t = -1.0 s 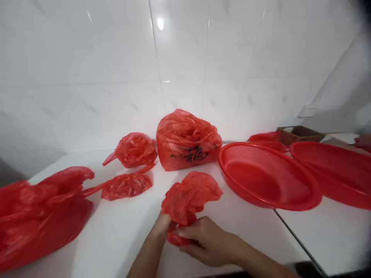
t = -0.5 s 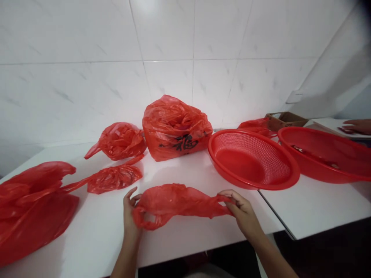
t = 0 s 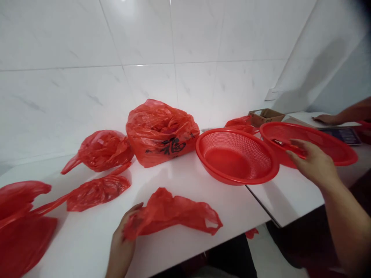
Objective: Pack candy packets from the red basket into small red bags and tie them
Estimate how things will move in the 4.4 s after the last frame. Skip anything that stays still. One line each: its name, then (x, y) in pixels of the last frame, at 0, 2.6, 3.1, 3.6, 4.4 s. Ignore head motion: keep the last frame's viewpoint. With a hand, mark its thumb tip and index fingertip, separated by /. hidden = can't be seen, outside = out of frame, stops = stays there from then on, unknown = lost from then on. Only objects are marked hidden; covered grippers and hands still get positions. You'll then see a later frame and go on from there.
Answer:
small red plastic bag: (171, 213) hidden hidden (167, 221) (170, 211)
red plastic basket: (307, 144) (310, 128) (150, 182) (208, 163) (244, 161)
right hand: (287, 152)/(290, 142) (292, 140)/(290, 135) (228, 206)/(215, 208) (232, 195)/(220, 193) unknown

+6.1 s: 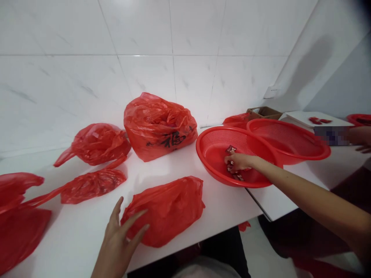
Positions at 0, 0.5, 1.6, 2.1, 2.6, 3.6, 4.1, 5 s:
small red plastic bag: (166, 209) (182, 212) (185, 212) (184, 211) (185, 212) (183, 212) stops
bunch of dark red candy packets: (224, 159) (211, 155) (177, 205) stops
bunch of dark red candy packets: (237, 175) (237, 175) hidden hidden (232, 175) (174, 212) stops
dark red candy packet: (231, 150) (231, 150) (231, 150) (231, 150) (231, 150) (228, 151) (216, 162) (186, 190)
red candy packet: (247, 165) (247, 165) (247, 165) (247, 165) (247, 165) (247, 165) (249, 159) (183, 202)
left hand: (145, 224)/(145, 209) (156, 214)/(151, 199) (159, 217)/(157, 199) (159, 219)/(156, 200) (158, 220)/(155, 201) (156, 216)/(148, 198) (154, 219)/(147, 201) (159, 214)/(150, 196)

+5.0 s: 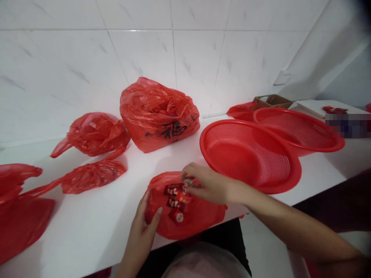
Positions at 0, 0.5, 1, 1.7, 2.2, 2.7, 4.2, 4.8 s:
small red plastic bag: (184, 207) (181, 205) (180, 206) (173, 206) (148, 201) (131, 254) (161, 204) (156, 199)
dark red candy packet: (188, 183) (184, 192) (184, 192) (184, 192) hidden hidden hidden hidden
red candy packet: (184, 196) (164, 203) (164, 203) hidden hidden hidden hidden hidden
left hand: (160, 207)/(150, 188) (158, 204)/(151, 185) (143, 207)/(133, 193) (116, 202)/(114, 202) (43, 177)/(55, 175) (158, 195)/(157, 168) (148, 181)/(155, 169) (115, 195)/(126, 199)
right hand: (194, 186)/(186, 181) (226, 202)/(216, 185) (222, 195)/(215, 188) (233, 177)/(228, 170) (215, 119)/(208, 103) unknown

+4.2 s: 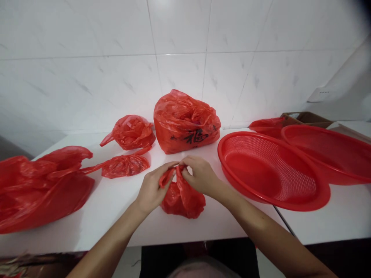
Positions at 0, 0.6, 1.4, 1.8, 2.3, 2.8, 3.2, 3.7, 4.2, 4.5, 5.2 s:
small red plastic bag: (183, 198) (174, 195) (179, 193) (179, 194) (176, 191) (181, 190) stops
left hand: (174, 175)/(180, 166) (144, 183)/(151, 188) (162, 181)/(165, 182) (164, 182)/(164, 184) (150, 189)/(152, 192) (176, 175)/(176, 179) (173, 175)/(173, 177) stops
right hand: (186, 169)/(181, 173) (195, 169)/(192, 173) (189, 172)/(191, 174) (190, 172)/(193, 175) (199, 165)/(202, 172) (184, 175)/(185, 176) (189, 170)/(190, 172) (188, 173)/(189, 174) (188, 173)/(189, 175) (188, 174)/(189, 175) (182, 176)/(188, 178)

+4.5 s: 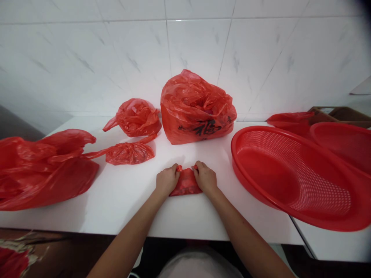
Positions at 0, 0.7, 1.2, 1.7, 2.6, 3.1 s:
small red plastic bag: (186, 182) (185, 183) (185, 183) (186, 180) (188, 183) (163, 179)
left hand: (178, 169)/(178, 170) (179, 169)/(177, 170) (178, 169)/(177, 170) (167, 163)/(169, 170) (168, 169)/(170, 163) (153, 177)/(154, 178)
right hand: (194, 167)/(195, 169) (188, 170)/(194, 172) (190, 169)/(194, 172) (214, 158)/(209, 166) (216, 157)/(211, 166) (217, 155)/(215, 161)

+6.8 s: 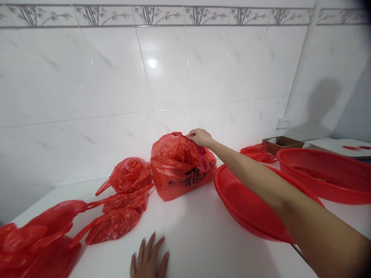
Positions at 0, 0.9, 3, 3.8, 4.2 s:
small red plastic bag: (188, 148) (186, 162) (193, 248) (185, 240) (183, 220)
left hand: (160, 254)/(161, 239) (178, 203)/(178, 190) (181, 240)/(178, 217) (170, 222)/(175, 220) (162, 224)/(165, 220)
right hand: (190, 136)/(188, 135) (184, 156)/(181, 155) unknown

